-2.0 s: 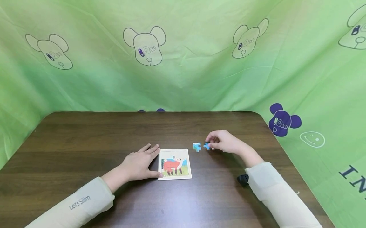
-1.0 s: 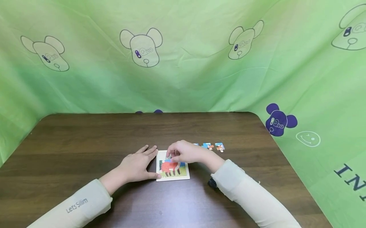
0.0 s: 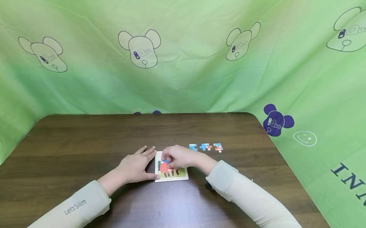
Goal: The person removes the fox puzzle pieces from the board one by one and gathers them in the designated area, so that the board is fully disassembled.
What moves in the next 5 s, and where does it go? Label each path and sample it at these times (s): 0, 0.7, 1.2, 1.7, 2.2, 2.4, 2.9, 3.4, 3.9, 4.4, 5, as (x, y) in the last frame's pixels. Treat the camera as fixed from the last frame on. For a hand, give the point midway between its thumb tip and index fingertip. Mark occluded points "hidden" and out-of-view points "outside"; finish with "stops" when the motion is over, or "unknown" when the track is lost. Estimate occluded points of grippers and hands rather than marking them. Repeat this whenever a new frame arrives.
puzzle piece with green tree and orange fox back: (162, 165) (161, 165) (161, 165) (162, 165) (164, 165) (166, 164) (173, 162) (183, 159) (192, 158) (195, 160) (196, 161)
right hand: (176, 165) (175, 164) (174, 163) (174, 163) (177, 163) (179, 163) (185, 160) (195, 157) (204, 156) (208, 157) (209, 157)

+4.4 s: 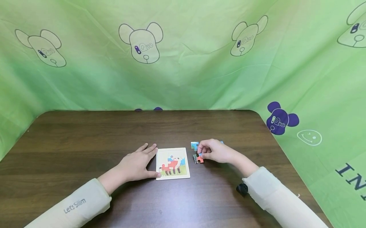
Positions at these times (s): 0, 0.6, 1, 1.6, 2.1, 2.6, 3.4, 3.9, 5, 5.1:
right hand: (210, 156) (211, 156) (211, 155) (192, 156) (184, 160) (184, 161) (183, 160) (183, 158) (186, 156) (187, 156)

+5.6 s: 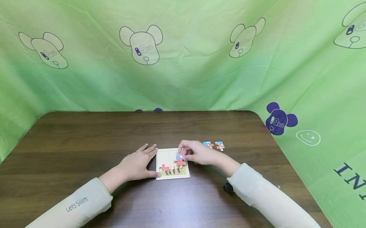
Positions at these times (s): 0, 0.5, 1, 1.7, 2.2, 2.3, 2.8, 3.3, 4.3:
puzzle piece with orange fox body and blue sky: (180, 160) (190, 159) (202, 156) (212, 158) (213, 159) (213, 159) (213, 160) stops
right hand: (191, 156) (200, 155) (213, 151) (222, 153) (223, 154) (224, 154) (225, 154) (205, 154) (189, 162)

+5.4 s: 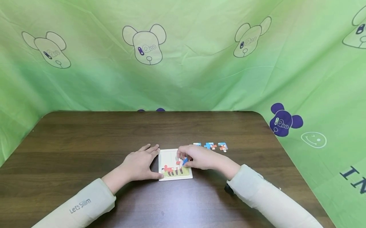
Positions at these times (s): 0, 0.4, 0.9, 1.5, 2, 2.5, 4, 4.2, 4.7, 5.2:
puzzle piece with white fox face: (184, 161) (183, 161) (185, 160) (190, 159) (199, 159) (208, 158) (229, 159) stops
right hand: (191, 163) (192, 160) (194, 159) (201, 157) (208, 157) (217, 157) (238, 157) (239, 157) (239, 155) (220, 155)

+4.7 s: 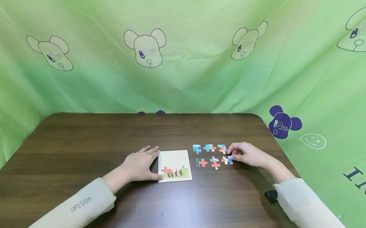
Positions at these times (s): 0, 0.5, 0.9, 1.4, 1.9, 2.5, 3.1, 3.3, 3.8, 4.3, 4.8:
right hand: (238, 156) (219, 156) (200, 160) (184, 167) (179, 171) (180, 171) (178, 171) (178, 170) (178, 169) (178, 168) (181, 166)

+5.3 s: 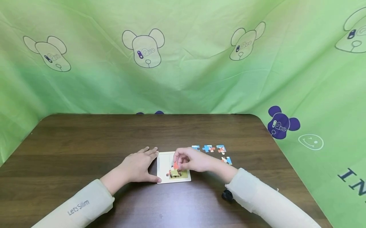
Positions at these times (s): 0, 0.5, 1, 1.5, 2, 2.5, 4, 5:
corner puzzle piece with orange tail and grass: (176, 171) (187, 170) (198, 173) (203, 176) (205, 176) (204, 177) (205, 180) (205, 180)
right hand: (187, 166) (200, 165) (210, 168) (215, 170) (216, 171) (215, 170) (188, 173) (188, 172)

